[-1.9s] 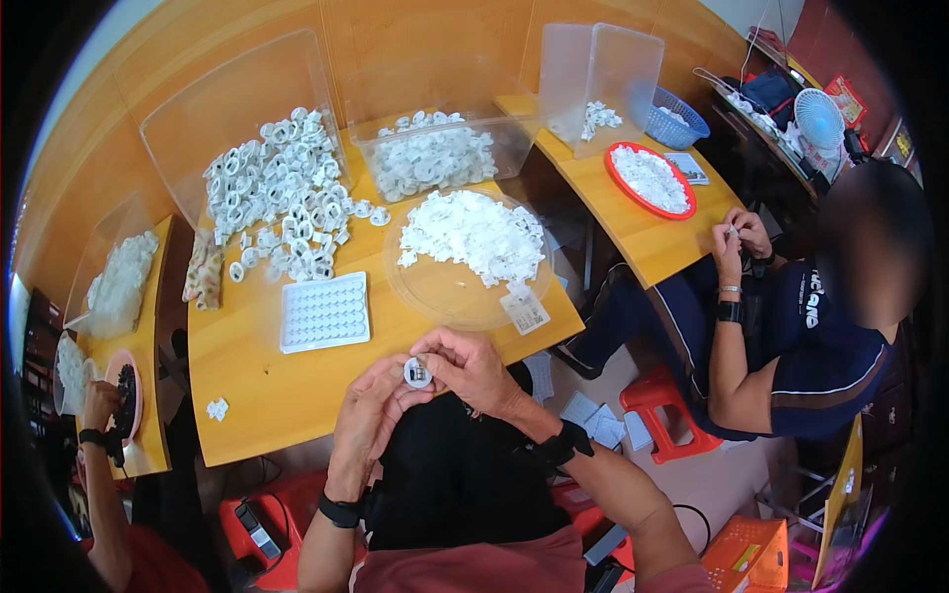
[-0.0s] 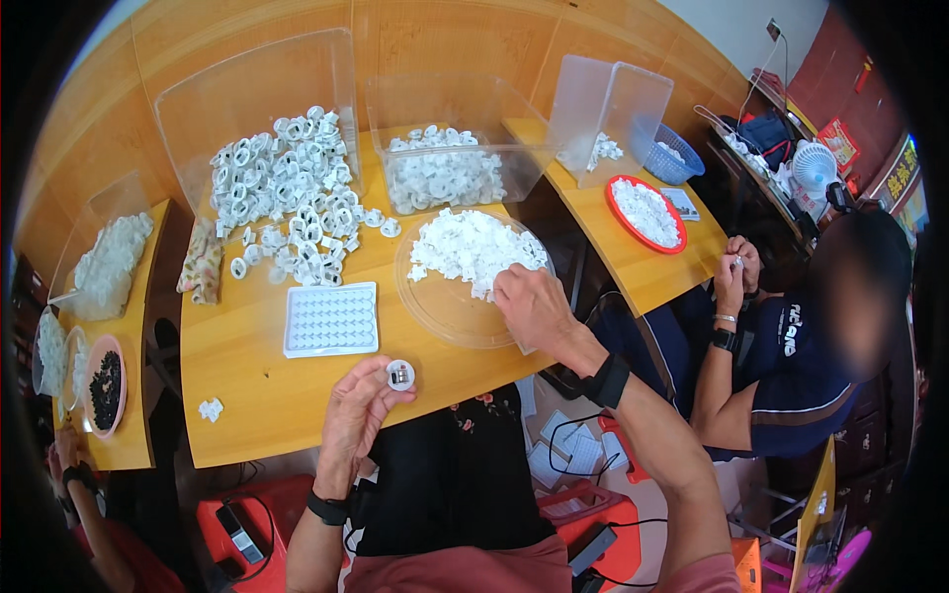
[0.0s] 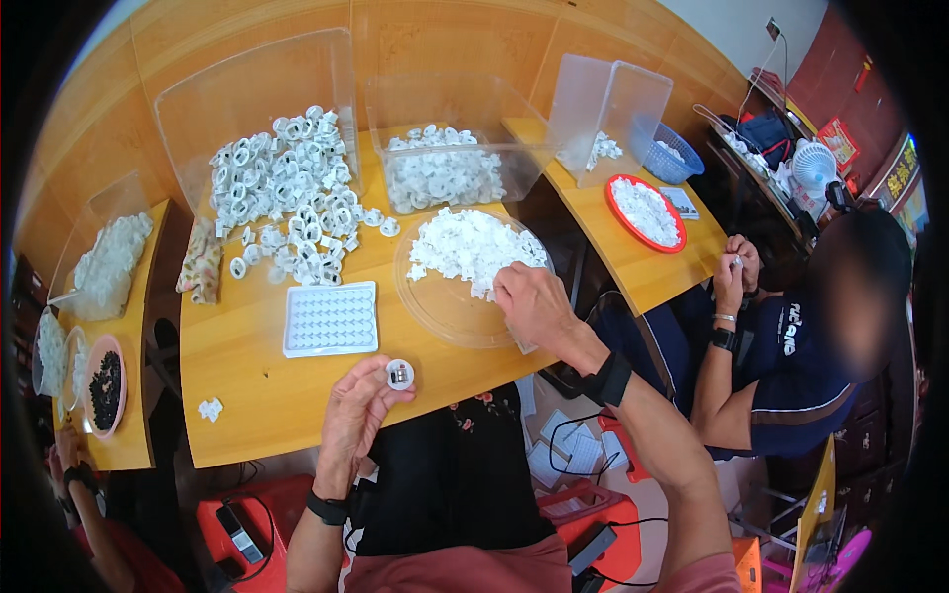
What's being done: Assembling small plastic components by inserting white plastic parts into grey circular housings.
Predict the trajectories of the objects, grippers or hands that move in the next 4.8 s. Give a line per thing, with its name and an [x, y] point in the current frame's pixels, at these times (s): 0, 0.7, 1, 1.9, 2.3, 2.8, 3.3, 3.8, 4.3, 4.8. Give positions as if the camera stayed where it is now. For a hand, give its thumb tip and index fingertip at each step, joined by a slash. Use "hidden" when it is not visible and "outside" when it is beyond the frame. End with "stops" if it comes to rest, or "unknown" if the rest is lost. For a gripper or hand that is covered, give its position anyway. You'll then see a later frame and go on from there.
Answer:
small white plastic cover: hidden hidden [475, 297] [417, 365] [420, 377] [411, 363] [411, 361] [414, 359] [415, 368] [413, 371]
right hand: [505, 293]/[506, 293] [497, 304]/[499, 297] [481, 301]/[482, 291] [430, 363]/[417, 357] [424, 375]/[417, 366] [422, 367]/[415, 358] [422, 369]/[417, 349] [426, 366]/[418, 347] [429, 367]/[415, 359] [432, 374]/[415, 362]

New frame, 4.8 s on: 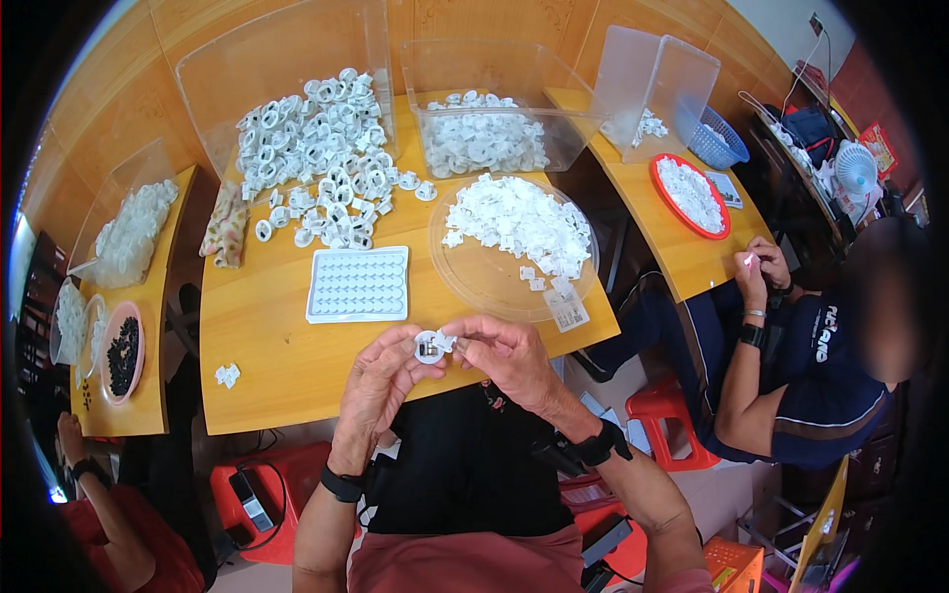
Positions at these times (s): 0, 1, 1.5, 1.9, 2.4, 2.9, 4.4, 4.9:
round grey plastic housing: [429, 347] [430, 347] [433, 349] [433, 354] [435, 357] [435, 357] [444, 360] [445, 358]
small white plastic cover: [443, 342] [450, 344] [443, 339] [430, 348] [431, 351] [432, 353] [445, 362] [446, 358]
left hand: [407, 340]/[426, 332] [406, 339]/[425, 332] [408, 341]/[426, 333] [409, 344]/[428, 337] [412, 348]/[430, 340] [412, 348]/[430, 338] [440, 364]/[434, 322] [443, 365]/[438, 327]

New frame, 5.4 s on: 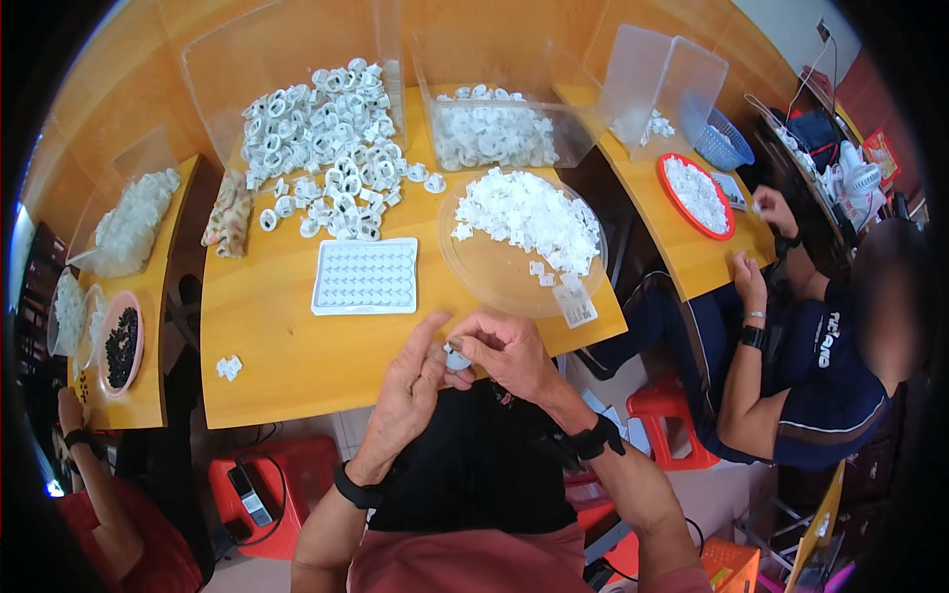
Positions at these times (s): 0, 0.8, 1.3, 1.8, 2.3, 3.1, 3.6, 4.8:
round grey plastic housing: [457, 356] [481, 349] hidden hidden hidden hidden hidden hidden
empty white blister tray: [365, 276] [365, 276] [365, 276] [367, 279] [364, 281] [370, 194] [437, 253] [456, 374]
left hand: [442, 353]/[443, 316] [436, 343]/[449, 318] [445, 354]/[453, 333] [456, 361]/[459, 346] [456, 364]/[459, 348] [432, 377]/[442, 363] [383, 383]/[387, 365] [375, 353]/[374, 328]
right hand: [459, 342]/[458, 346] [485, 326]/[476, 326] [530, 84]/[521, 83] [412, 257]/[409, 244] [413, 241]/[419, 243] [432, 191]/[428, 201] [469, 248]/[461, 257] [481, 342]/[474, 345]

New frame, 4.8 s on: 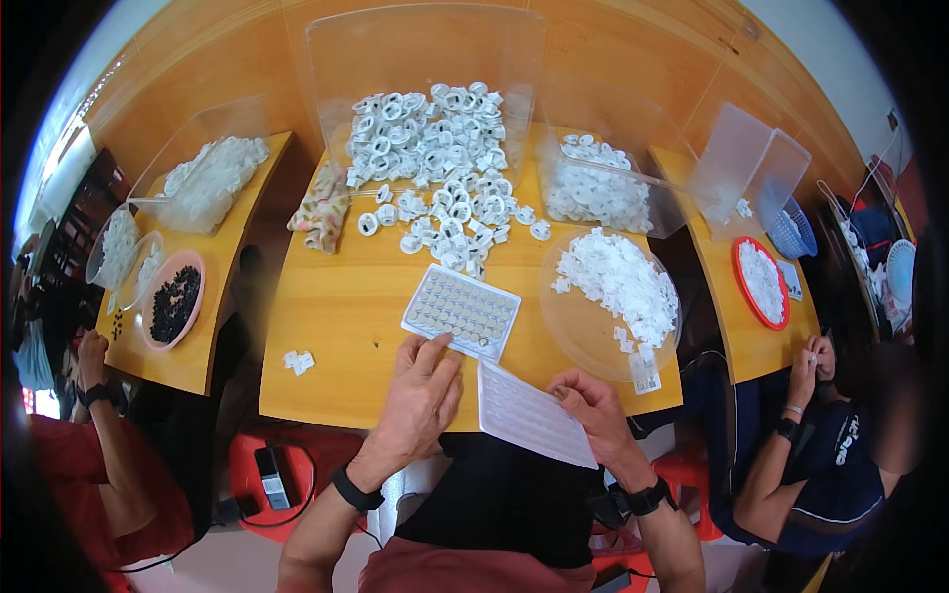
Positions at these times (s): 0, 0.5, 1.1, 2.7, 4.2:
round grey plastic housing: [540, 230] [540, 230] [540, 230] [540, 230] [522, 372]
left hand: [453, 380]/[459, 356] [450, 391]/[454, 367] [457, 398]/[454, 372] [524, 452]/[535, 445] [523, 396]/[521, 364]
right hand: [558, 390]/[549, 391] [555, 390]/[546, 391] [557, 390]/[550, 391] [610, 465]/[614, 462] [540, 377]/[525, 368]

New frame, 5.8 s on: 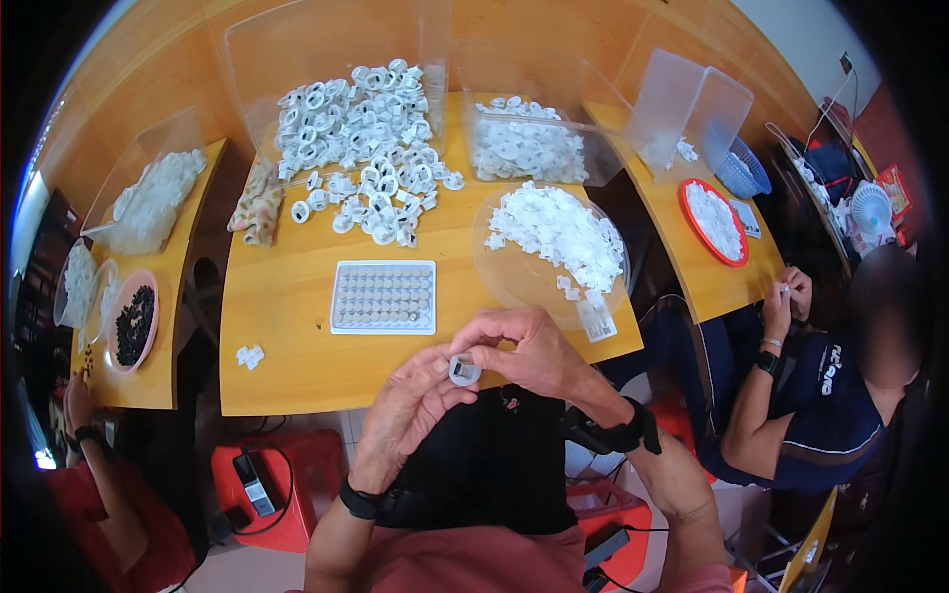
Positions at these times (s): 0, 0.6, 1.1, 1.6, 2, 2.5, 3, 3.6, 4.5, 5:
round grey plastic housing: [464, 369] hidden hidden hidden hidden [442, 375] [448, 368] [449, 372] [451, 364] [452, 364]
silver button battery: hidden hidden hidden hidden hidden hidden [432, 273] [437, 263] [452, 364] [452, 365]
left hand: [436, 357]/[460, 350] [402, 371]/[421, 357] [416, 385]/[437, 370] [424, 369]/[444, 342] [442, 359]/[458, 344] [427, 370]/[440, 359] [440, 368]/[455, 358] [439, 371]/[455, 361] [432, 363]/[449, 354] [433, 364]/[449, 355]
right hand: [469, 358]/[459, 350] [410, 426]/[383, 419] [444, 372]/[430, 368] [407, 452]/[378, 418] [417, 412]/[379, 384] [422, 297]/[401, 278] [437, 268]/[434, 266] [441, 270]/[442, 267] [469, 372]/[468, 362] [473, 369]/[464, 360]

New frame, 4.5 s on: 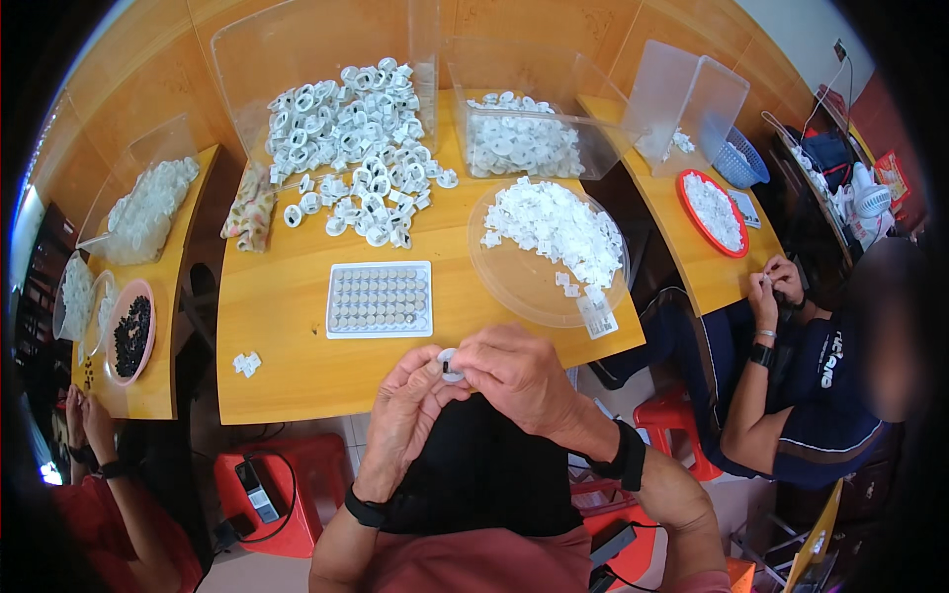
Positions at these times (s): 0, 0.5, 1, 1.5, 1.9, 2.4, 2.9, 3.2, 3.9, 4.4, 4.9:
silver button battery: hidden hidden hidden hidden hidden [412, 273] [465, 316] [460, 358] hidden hidden hidden
right hand: [468, 372]/[466, 362] [473, 368]/[463, 360] [470, 370]/[462, 361] [474, 371]/[462, 361] [446, 284]/[439, 277] [424, 274]/[425, 273] [470, 316]/[465, 306] [477, 363]/[467, 356] [470, 389]/[465, 373] [463, 372]/[465, 368] [465, 368]/[467, 364]

